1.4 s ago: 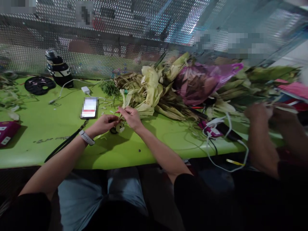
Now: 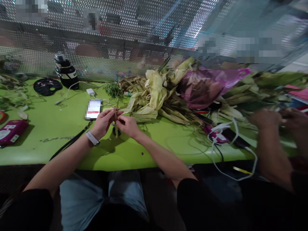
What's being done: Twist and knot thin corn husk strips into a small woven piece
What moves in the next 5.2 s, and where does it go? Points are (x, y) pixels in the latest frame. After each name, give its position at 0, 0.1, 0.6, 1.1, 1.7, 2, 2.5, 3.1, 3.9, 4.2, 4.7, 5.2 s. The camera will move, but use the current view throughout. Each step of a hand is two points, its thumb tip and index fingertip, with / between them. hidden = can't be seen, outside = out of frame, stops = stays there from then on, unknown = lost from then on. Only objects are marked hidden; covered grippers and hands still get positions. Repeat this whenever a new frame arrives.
woven corn husk strips: (116, 116) (117, 116) (120, 111) (122, 118) (123, 120) (124, 119) (118, 117) (119, 118) (123, 118) (123, 117) (121, 116) (120, 116)
left hand: (116, 110)/(118, 110) (115, 110)/(117, 111) (118, 111)/(120, 111) (123, 120)/(123, 123) (123, 118)/(121, 124) (122, 118)/(123, 122) (118, 111)/(120, 115) (119, 112)/(117, 117) (120, 118)/(119, 119) (122, 121)/(122, 119) (123, 123)/(122, 121) (124, 120)/(119, 127)
right hand: (115, 121)/(117, 125) (116, 122)/(119, 126) (124, 116)/(124, 118) (120, 113)/(121, 117) (127, 107)/(123, 111) (127, 106)/(125, 111) (119, 119)/(126, 121) (119, 118)/(123, 121) (125, 113)/(128, 116) (124, 114)/(127, 117) (121, 113)/(120, 114) (120, 113)/(120, 116)

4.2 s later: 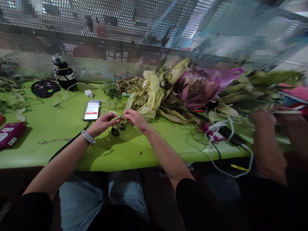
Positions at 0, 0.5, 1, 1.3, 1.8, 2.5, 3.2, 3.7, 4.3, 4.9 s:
left hand: (120, 121)/(120, 120) (121, 124)/(121, 122) (122, 121)/(118, 128) (121, 117)/(117, 124) (122, 118)/(118, 123) (123, 117)/(118, 125) (119, 116)/(115, 121) (122, 120)/(120, 122) (121, 119)/(119, 121) (120, 117)/(118, 122)
right hand: (122, 115)/(126, 118) (119, 114)/(118, 114) (118, 114)/(118, 117) (120, 112)/(119, 113) (123, 109)/(121, 111) (120, 112)/(122, 116) (121, 111)/(123, 116) (122, 111)/(121, 114) (122, 111)/(121, 113) (121, 111)/(119, 115)

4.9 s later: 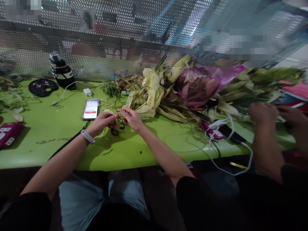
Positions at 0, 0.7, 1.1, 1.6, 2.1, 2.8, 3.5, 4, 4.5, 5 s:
left hand: (119, 116)/(117, 121) (112, 109)/(112, 109) (114, 110)/(113, 110) (115, 111)/(114, 112) (116, 115)/(117, 114) (111, 109)/(108, 108) (117, 121)/(118, 118) (115, 116)/(114, 116) (112, 114)/(109, 115) (113, 116)/(111, 116)
right hand: (120, 110)/(118, 114) (121, 112)/(122, 109) (106, 128)/(106, 127) (119, 114)/(119, 115) (118, 114)/(118, 116) (114, 118)/(117, 113) (119, 113)/(121, 114) (119, 117)/(121, 114) (122, 113)/(124, 114) (122, 112)/(127, 106)

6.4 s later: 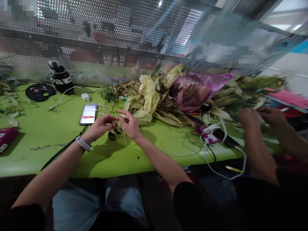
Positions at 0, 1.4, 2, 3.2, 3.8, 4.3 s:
left hand: (117, 126)/(117, 121) (113, 120)/(109, 113) (115, 124)/(111, 115) (118, 127)/(118, 117) (117, 127)/(117, 115) (113, 122)/(113, 113)
right hand: (119, 116)/(117, 112) (123, 119)/(122, 113) (116, 120)/(119, 123) (119, 126)/(120, 128) (118, 124)/(120, 125) (117, 123)/(118, 123)

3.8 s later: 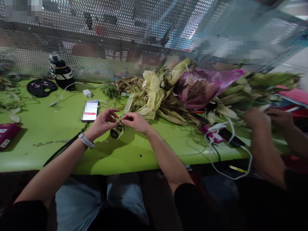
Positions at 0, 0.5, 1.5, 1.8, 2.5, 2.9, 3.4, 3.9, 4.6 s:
left hand: (119, 124)/(119, 112) (114, 119)/(115, 110) (116, 119)/(117, 113) (115, 116)/(115, 110) (115, 117)/(113, 111) (117, 120)/(116, 115) (115, 117)/(113, 113) (113, 115)/(119, 117) (123, 126)/(122, 129)
right hand: (120, 122)/(122, 122) (119, 120)/(120, 121) (118, 119)/(120, 118) (123, 111)/(121, 114) (116, 123)/(119, 118) (117, 124)/(118, 119) (124, 117)/(126, 117) (120, 119)/(123, 120) (122, 118)/(121, 114)

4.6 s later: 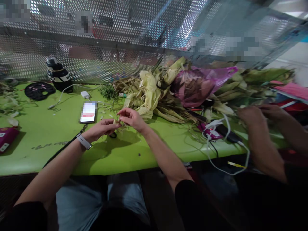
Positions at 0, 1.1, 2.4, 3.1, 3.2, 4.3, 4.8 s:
woven corn husk strips: (119, 123) (112, 117) (118, 120) (116, 121) (117, 121) (117, 119) (120, 117)
left hand: (120, 126)/(120, 129) (114, 118)/(111, 117) (119, 122)/(120, 126) (116, 119)/(116, 121) (117, 119)/(116, 122) (115, 118)/(112, 113) (114, 117)/(111, 112)
right hand: (119, 119)/(118, 115) (116, 122)/(117, 123) (117, 114)/(118, 121) (117, 118)/(118, 120) (117, 117)/(119, 120) (115, 119)/(117, 120) (120, 119)/(122, 119)

